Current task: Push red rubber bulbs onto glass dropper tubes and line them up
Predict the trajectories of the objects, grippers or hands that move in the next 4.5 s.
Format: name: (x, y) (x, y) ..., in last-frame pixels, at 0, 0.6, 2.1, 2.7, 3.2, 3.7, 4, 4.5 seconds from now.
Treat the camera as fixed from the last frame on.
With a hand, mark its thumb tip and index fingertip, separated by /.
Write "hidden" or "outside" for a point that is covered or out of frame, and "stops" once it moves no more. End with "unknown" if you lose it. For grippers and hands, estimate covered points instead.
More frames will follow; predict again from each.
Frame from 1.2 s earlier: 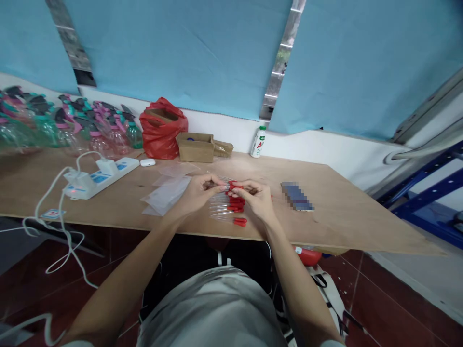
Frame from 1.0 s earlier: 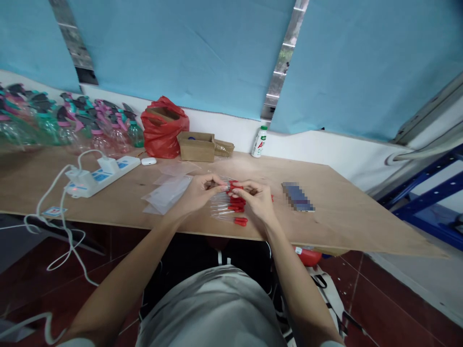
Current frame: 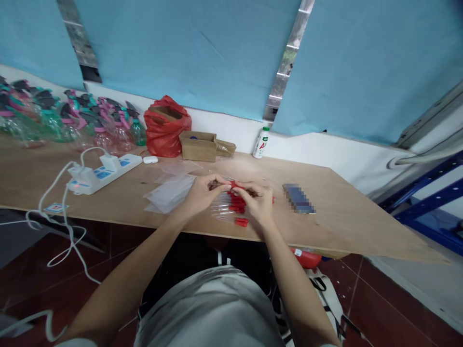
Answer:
glass dropper tube: hidden hidden hidden hidden (219, 163) (229, 172) (228, 175) (233, 174)
glass dropper tube: hidden hidden hidden hidden (225, 165) (234, 170) (240, 173) (249, 179)
left hand: (231, 186)/(229, 187) (228, 185)/(227, 187) (217, 187)/(220, 191) (216, 185)/(220, 189) (217, 164)/(221, 164) (223, 174)/(224, 174) (223, 176)/(223, 175) (230, 175)/(228, 173)

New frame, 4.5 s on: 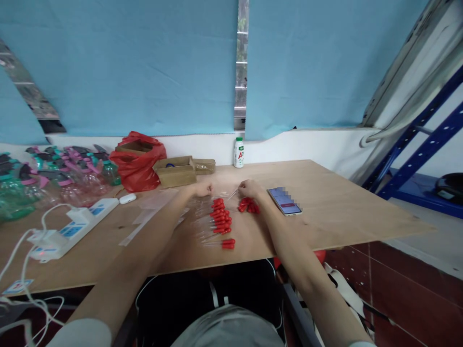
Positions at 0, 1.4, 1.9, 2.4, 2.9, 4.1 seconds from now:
glass dropper tube: (216, 193) (210, 181) (205, 181) (211, 189) (210, 187) (215, 183)
red rubber bulb: hidden hidden hidden (249, 196) (253, 183) (224, 182)
left hand: (214, 194)/(212, 193) (213, 185)/(215, 188) (213, 188)/(216, 188) (215, 188)/(218, 188) (213, 186)/(215, 188) (216, 182)/(220, 183)
right hand: (240, 189)/(239, 190) (236, 186)/(232, 187) (246, 188)/(242, 190) (253, 197)/(242, 193) (249, 187)/(250, 188) (221, 183)/(221, 184)

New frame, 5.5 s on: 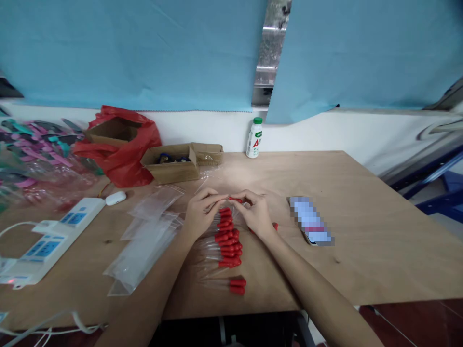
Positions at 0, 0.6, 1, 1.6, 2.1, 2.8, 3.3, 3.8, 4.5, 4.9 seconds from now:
left hand: (223, 201)/(229, 196) (223, 203)/(229, 200) (222, 202)/(228, 200) (221, 199)/(224, 202) (223, 202)/(226, 203) (223, 203)/(226, 201) (221, 201)/(223, 206) (221, 204)/(223, 208) (220, 198)/(222, 196) (215, 193)/(218, 195)
right hand: (231, 201)/(229, 199) (229, 203)/(227, 203) (229, 203)/(228, 203) (230, 201)/(227, 198) (229, 203)/(226, 203) (230, 202)/(227, 198) (229, 204)/(225, 203) (228, 207)/(225, 209) (228, 205)/(226, 202) (232, 200)/(229, 198)

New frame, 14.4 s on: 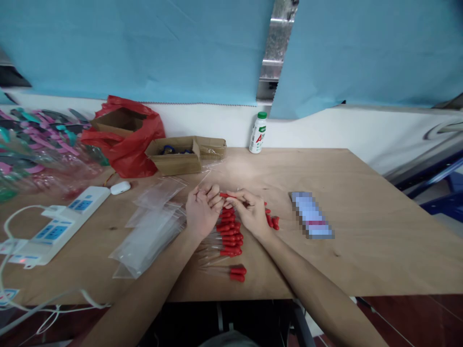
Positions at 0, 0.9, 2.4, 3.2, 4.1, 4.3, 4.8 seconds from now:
glass dropper tube: (216, 195) (210, 205) hidden hidden hidden hidden hidden
glass dropper tube: hidden (202, 179) (214, 187) (235, 190) (224, 190) stops
red rubber bulb: hidden hidden hidden hidden (263, 202) (263, 203) (252, 190)
left hand: (202, 185)/(204, 194) (195, 183)/(197, 181) (209, 190)/(214, 188) (239, 198)/(241, 192) (225, 191)/(224, 193) (225, 192)/(224, 192) (228, 193)/(228, 191)

